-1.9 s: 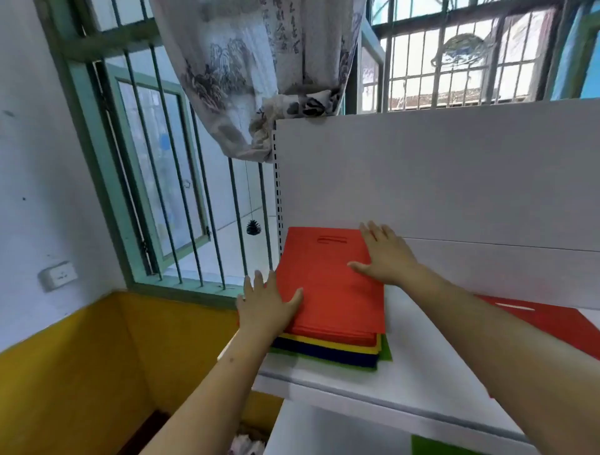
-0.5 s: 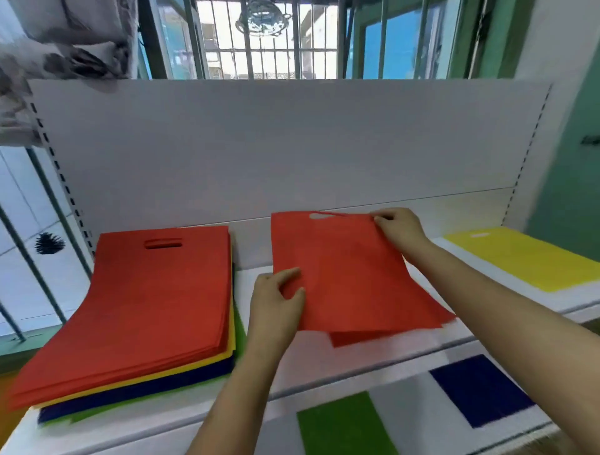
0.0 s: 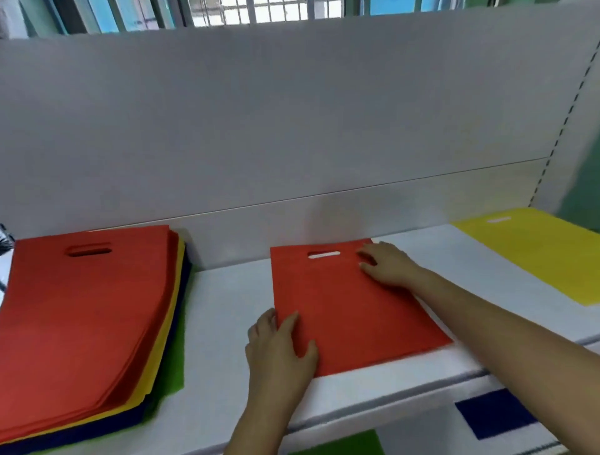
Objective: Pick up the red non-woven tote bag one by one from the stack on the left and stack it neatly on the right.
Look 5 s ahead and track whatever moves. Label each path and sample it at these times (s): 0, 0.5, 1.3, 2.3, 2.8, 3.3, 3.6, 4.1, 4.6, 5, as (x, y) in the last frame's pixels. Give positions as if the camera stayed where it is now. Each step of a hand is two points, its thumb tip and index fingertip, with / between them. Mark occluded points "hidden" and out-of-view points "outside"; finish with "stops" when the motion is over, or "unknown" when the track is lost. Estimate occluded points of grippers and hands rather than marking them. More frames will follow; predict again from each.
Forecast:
red non-woven tote bag: (347, 308) (327, 317) (327, 317) hidden hidden hidden hidden hidden hidden hidden
red non-woven tote bag: (80, 324) (80, 324) (80, 322) (329, 299) (339, 307) (266, 321) (266, 321) (266, 321) (266, 321) hidden
red non-woven tote bag: hidden hidden hidden (31, 340) (31, 340) (31, 340) (38, 340) (27, 322) (294, 277) (343, 308)
left hand: (314, 332)/(295, 302) (218, 286)/(211, 256) outside (294, 313)/(293, 336) (306, 333)/(292, 313) (24, 314)/(4, 296) outside outside (220, 292)/(215, 280) (328, 363)/(294, 319)
right hand: (359, 265)/(358, 251) (238, 229)/(250, 201) (157, 273)/(162, 258) (358, 251)/(360, 247) (366, 255)/(377, 245) (114, 271)/(133, 222) (118, 286)/(128, 248) (133, 247)/(130, 236) (323, 222)/(336, 233) (360, 269)/(363, 242)

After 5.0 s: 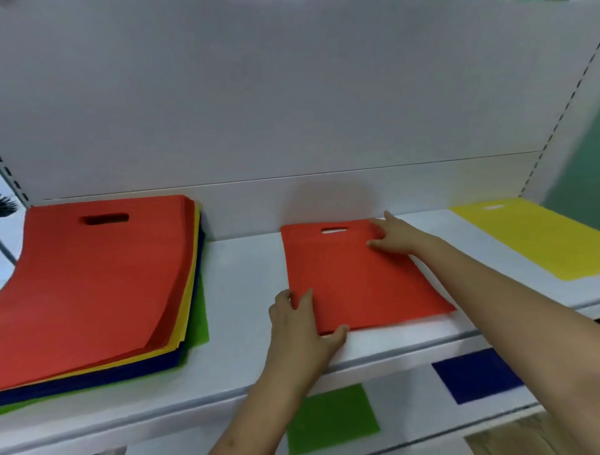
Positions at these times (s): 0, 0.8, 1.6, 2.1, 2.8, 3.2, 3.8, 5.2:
red non-woven tote bag: (356, 275) (321, 273) (321, 273) (321, 273) hidden hidden hidden hidden
red non-woven tote bag: (89, 286) (89, 286) (101, 268) (347, 262) (335, 276) (335, 276) (335, 276) hidden
red non-woven tote bag: hidden hidden hidden (80, 288) (80, 288) (80, 288) (69, 296) (354, 278)
left hand: (345, 320)/(312, 283) (69, 268)/(26, 251) (23, 279)/(1, 247) (311, 274)/(282, 233) (320, 279)/(288, 247) (70, 268)/(22, 251) (23, 324)/(25, 320) (361, 334)/(314, 276)
right hand: (367, 244)/(369, 220) (151, 224)/(162, 181) (183, 214)/(172, 199) (358, 211)/(352, 200) (338, 221)/(344, 200) (150, 225)/(163, 182) (147, 241)/(144, 229) (358, 235)/(365, 216)

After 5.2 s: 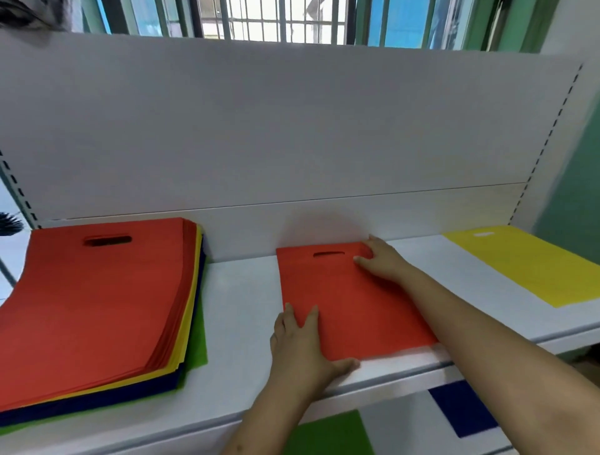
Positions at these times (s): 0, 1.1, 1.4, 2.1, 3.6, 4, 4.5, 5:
red non-woven tote bag: (352, 300) (196, 316) (196, 316) hidden hidden hidden hidden hidden
red non-woven tote bag: (89, 305) (98, 305) (102, 287) (363, 289) (315, 285) (315, 285) hidden hidden
red non-woven tote bag: hidden hidden hidden (94, 305) (97, 305) (246, 258) (358, 293) (334, 288)
left hand: (358, 357)/(313, 298) (20, 346)/outside (19, 316)/(8, 289) (337, 325)/(316, 289) (30, 333)/(39, 333) (216, 264)/(200, 245) (363, 332)/(321, 291) (328, 306)/(287, 269)
right hand: (355, 259)/(362, 240) (161, 262)/(162, 236) (178, 249)/(181, 245) (375, 250)/(372, 233) (147, 264)/(142, 250) (289, 226)/(282, 220) (369, 260)/(371, 242) (339, 235)/(347, 226)

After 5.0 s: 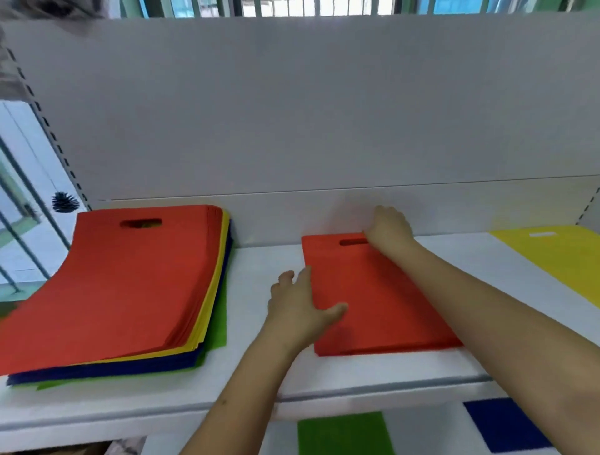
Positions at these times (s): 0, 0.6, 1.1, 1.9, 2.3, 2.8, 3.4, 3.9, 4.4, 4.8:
red non-woven tote bag: (122, 283) (141, 282) (106, 233) (387, 286) (381, 294) (325, 291) (325, 291) (325, 291) hidden hidden
red non-woven tote bag: hidden hidden hidden (129, 282) (129, 282) (129, 282) (102, 265) (251, 218) (386, 287) (378, 290)
left hand: (346, 302)/(308, 260) (63, 314)/outside (63, 281)/(40, 244) (335, 309)/(322, 312) (317, 299)/(306, 276) (63, 314)/outside (20, 296)/(48, 307) (179, 224)/(164, 204) (349, 318)/(316, 268) (358, 345)/(335, 293)
right hand: (367, 228)/(377, 218) (179, 251)/(198, 208) (195, 215)/(194, 203) (412, 249)/(406, 234) (390, 241)/(397, 232) (172, 248)/(192, 195) (183, 233)/(189, 224) (326, 206)/(319, 191) (418, 257)/(412, 239) (394, 255)/(403, 243)

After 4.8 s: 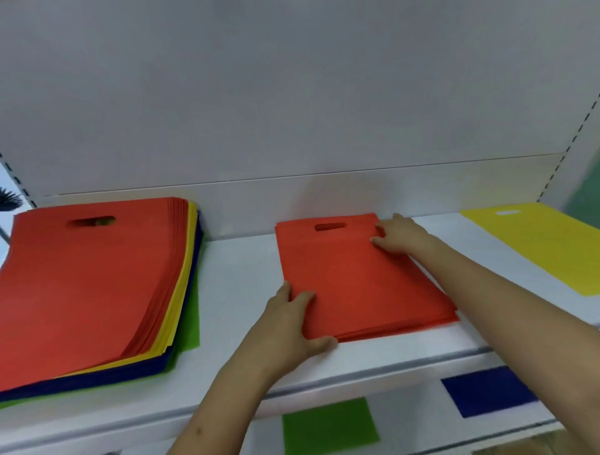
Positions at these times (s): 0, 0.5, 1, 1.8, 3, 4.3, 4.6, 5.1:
red non-woven tote bag: (356, 277) (266, 288) (266, 288) (266, 288) hidden hidden hidden hidden
red non-woven tote bag: (80, 286) (80, 286) (71, 291) (257, 229) (334, 277) hidden hidden hidden
red non-woven tote bag: hidden hidden hidden outside outside (343, 262) (354, 278) (352, 271)
left hand: (338, 335)/(314, 282) (46, 281)/outside outside (177, 243)/(183, 221) (95, 210)/(83, 190) (283, 215)/(281, 188) (299, 231)/(301, 209) (255, 183)/(251, 183)
right hand: (372, 239)/(380, 228) (136, 230)/(156, 175) (136, 238)/(136, 198) (312, 174)/(306, 159) (155, 279)/(171, 236) (420, 273)/(428, 257) (435, 288)/(441, 278) (335, 257)/(347, 241)

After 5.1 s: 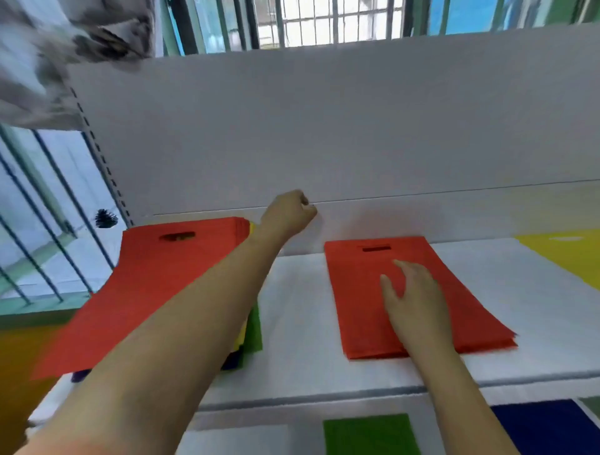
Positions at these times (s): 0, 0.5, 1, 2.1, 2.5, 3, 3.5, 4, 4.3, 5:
red non-woven tote bag: (150, 286) (150, 286) (164, 294) (256, 200) (384, 248) (406, 300) (341, 281) stops
red non-woven tote bag: hidden hidden hidden (157, 280) (157, 280) (157, 280) (157, 280) (157, 280) (130, 296) (257, 255)
left hand: (309, 206)/(304, 206) (137, 266)/(122, 235) (132, 249)/(128, 249) (196, 178)/(198, 178) (306, 209)/(307, 199) (338, 258)/(342, 247) (275, 212)/(277, 201) (137, 264)/(128, 237) (141, 260)/(140, 260) (215, 199)/(212, 195)
right hand: (384, 275)/(394, 260) (173, 343)/(206, 285) (196, 316)/(199, 299) (299, 239)/(308, 247) (433, 274)/(439, 292) (503, 327)/(505, 333) (323, 284)/(341, 253) (164, 329)/(188, 279) (180, 324)/(188, 317) (339, 265)/(336, 243)

